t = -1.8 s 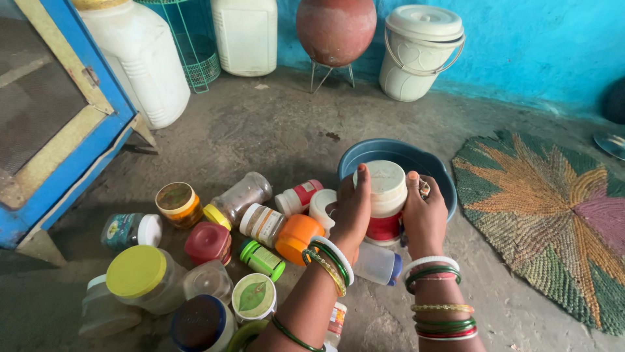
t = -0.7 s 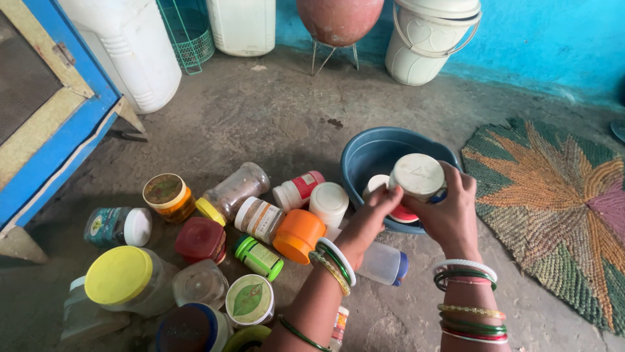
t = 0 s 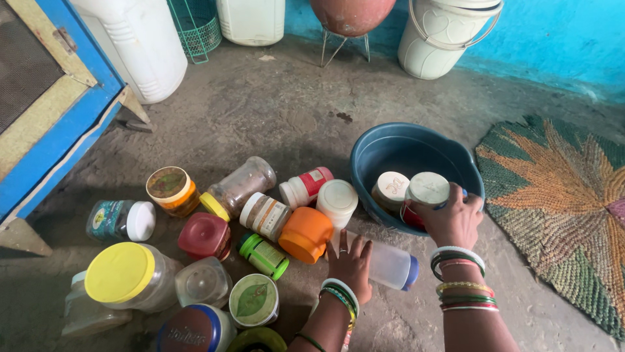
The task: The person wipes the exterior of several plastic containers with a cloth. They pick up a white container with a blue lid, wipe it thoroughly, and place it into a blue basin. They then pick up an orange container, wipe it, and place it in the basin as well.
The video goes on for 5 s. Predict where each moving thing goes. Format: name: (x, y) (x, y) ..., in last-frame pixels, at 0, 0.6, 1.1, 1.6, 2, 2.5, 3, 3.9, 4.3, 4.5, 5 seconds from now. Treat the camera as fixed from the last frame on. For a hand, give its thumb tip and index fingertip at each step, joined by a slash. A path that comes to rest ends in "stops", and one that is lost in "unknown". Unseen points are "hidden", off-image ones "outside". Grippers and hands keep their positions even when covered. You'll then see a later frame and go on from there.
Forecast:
tall translucent container with blue lid: (379, 264) (373, 282) (383, 271) (384, 207) (359, 170) (447, 234) (351, 151) (508, 222) (453, 232) (397, 258) (421, 246)
multicolored patterned cloth: (441, 204) (435, 210) (461, 204) (434, 214) (406, 245) (617, 107) (466, 92) outside outside (593, 175) (573, 107)
left hand: (364, 284)/(366, 241) (360, 283)/(368, 250) (375, 299)/(368, 245) (402, 222)/(379, 187) (342, 141)/(351, 131) (450, 197)/(428, 166) (276, 77)/(318, 79) unknown
right hand: (408, 205)/(451, 184) (431, 220)/(437, 202) (465, 196)/(469, 186) (453, 179)/(454, 154) (365, 234)/(387, 209) (585, 65)/(568, 48) (431, 51)/(426, 2) unknown

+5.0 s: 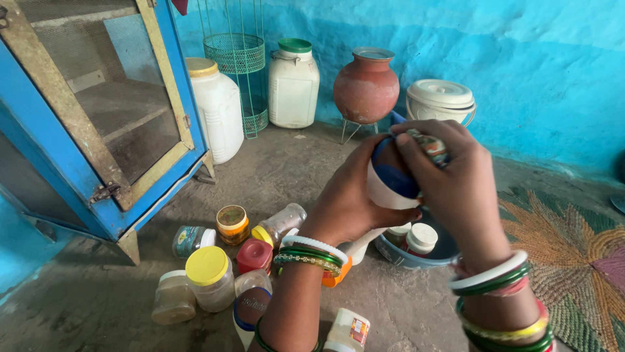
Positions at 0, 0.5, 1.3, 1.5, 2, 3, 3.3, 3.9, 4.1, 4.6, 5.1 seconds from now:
tall translucent container with blue lid: (389, 191) (405, 203) (371, 183) (347, 164) (331, 149) (337, 159) (353, 172) (391, 186) (396, 178) (401, 201) (360, 175)
multicolored patterned cloth: (428, 146) (421, 151) (431, 144) (403, 168) (387, 177) (403, 216) (403, 216) (464, 154) (470, 150) (432, 117) (401, 215)
left hand: (420, 218)/(395, 136) (434, 236)/(369, 119) (407, 153)/(343, 114) (382, 137)/(314, 102) (375, 126)/(289, 88) (313, 111)/(287, 78) (346, 130)/(321, 83) (415, 157)/(344, 86) (426, 147)/(350, 98) (441, 166)/(401, 119) (379, 135)/(336, 91)
right hand: (401, 137)/(399, 123) (396, 156)/(389, 143) (424, 127)/(411, 105) (389, 144)/(389, 119) (382, 159)/(370, 145) (378, 176)/(352, 171) (388, 163)/(366, 152) (460, 119)/(441, 114) (471, 114)/(448, 104) (462, 110)/(423, 98) (388, 155)/(364, 152)

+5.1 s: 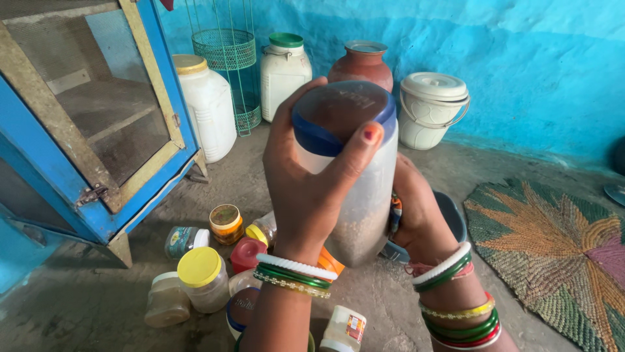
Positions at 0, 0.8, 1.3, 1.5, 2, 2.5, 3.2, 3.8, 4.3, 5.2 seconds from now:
tall translucent container with blue lid: (353, 174) (368, 176) (388, 191) (384, 192) (351, 170) (354, 177) (379, 184) (374, 184) (399, 170) (392, 173)
multicolored patterned cloth: (395, 213) (443, 163) (476, 143) (443, 178) (385, 216) (421, 168) (421, 208) (442, 170) (485, 154) (473, 144)
left hand: (371, 133)/(326, 87) (385, 139)/(350, 89) (420, 158)/(385, 105) (415, 166)/(386, 116) (377, 142)/(333, 89) (377, 147)/(342, 93) (411, 166)/(371, 105) (401, 159)/(326, 77) (464, 163)/(389, 111) (453, 167)/(385, 109)
right hand: (382, 152)/(357, 149) (436, 121)/(418, 103) (456, 113)/(454, 85) (436, 129)/(426, 98) (381, 157)/(365, 146) (413, 138)/(401, 128) (435, 132)/(405, 115) (442, 143)/(422, 128) (480, 125)/(467, 113) (467, 125)/(442, 109)

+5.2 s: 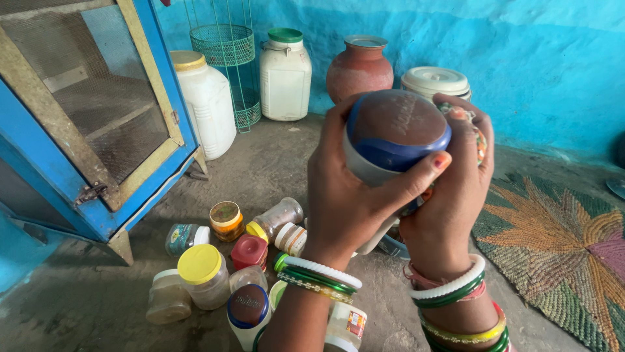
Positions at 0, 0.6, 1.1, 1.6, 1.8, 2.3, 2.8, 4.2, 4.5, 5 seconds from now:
tall translucent container with blue lid: (389, 168) (342, 154) (324, 148) (347, 158) (356, 165) (372, 179) (379, 189) (371, 187) (378, 198) (354, 172)
multicolored patterned cloth: (471, 137) (406, 158) (396, 158) (415, 164) (428, 161) (451, 153) (428, 192) (448, 152) (426, 187) (427, 157)
left hand: (449, 161)/(381, 102) (375, 126)/(320, 84) (316, 91)/(286, 68) (354, 111)/(330, 81) (365, 116)/(349, 87) (391, 134)/(367, 108) (403, 145)/(371, 108) (409, 140)/(369, 108) (402, 143)/(378, 114) (378, 120)/(333, 89)
right hand: (464, 117)/(439, 102) (397, 137)/(381, 127) (379, 133)/(364, 130) (403, 135)/(391, 126) (415, 128)/(405, 119) (434, 118)/(426, 112) (423, 130)/(402, 105) (442, 118)/(426, 103) (440, 117)/(411, 99) (412, 124)/(412, 99)

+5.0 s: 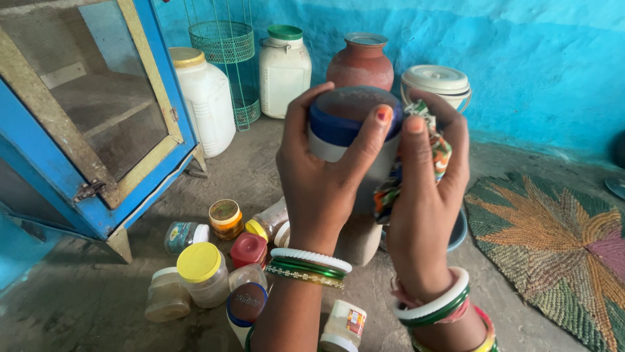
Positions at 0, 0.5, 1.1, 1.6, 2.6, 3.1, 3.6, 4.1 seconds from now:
tall translucent container with blue lid: (356, 171) (369, 181) (336, 159) (317, 148) (326, 156) (350, 178) (373, 190) (384, 177)
multicolored patterned cloth: (430, 156) (449, 154) (391, 157) (379, 182) (394, 207) (390, 218) (413, 202) (462, 146)
left hand: (381, 118)/(335, 87) (401, 125)/(360, 94) (345, 109)/(297, 81) (339, 116)/(254, 92) (262, 97)/(276, 58) (341, 124)/(339, 85) (394, 138)/(365, 88) (447, 199)/(371, 92)
right hand: (416, 123)/(415, 97) (436, 116)/(422, 97) (385, 136)/(367, 124) (389, 143)/(372, 135) (370, 163)/(344, 161) (389, 143)/(365, 131) (439, 128)/(419, 111) (449, 116)/(429, 111)

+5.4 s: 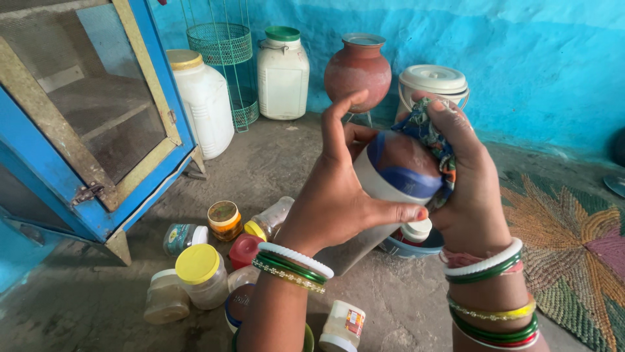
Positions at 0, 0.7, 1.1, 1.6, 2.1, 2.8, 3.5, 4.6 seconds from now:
tall translucent container with blue lid: (376, 202) (343, 171) (371, 185) (387, 174) (378, 185) (313, 147) (318, 147) (326, 141)
multicolored patterned cloth: (436, 147) (387, 212) (410, 199) (467, 137) (428, 193) (386, 166) (390, 195) (419, 166)
left hand: (424, 217)/(359, 96) (356, 146)/(267, 59) (392, 143)/(330, 76) (447, 162)/(370, 102) (412, 152)/(366, 95) (334, 109)/(262, 87) (295, 103)/(240, 61) (230, 114)/(217, 77)
right hand: (443, 109)/(422, 96) (382, 147)/(353, 142) (437, 122)/(412, 108) (460, 106)/(442, 97) (440, 112)/(408, 97) (373, 140)/(368, 125) (377, 143)/(355, 138) (429, 136)/(402, 122)

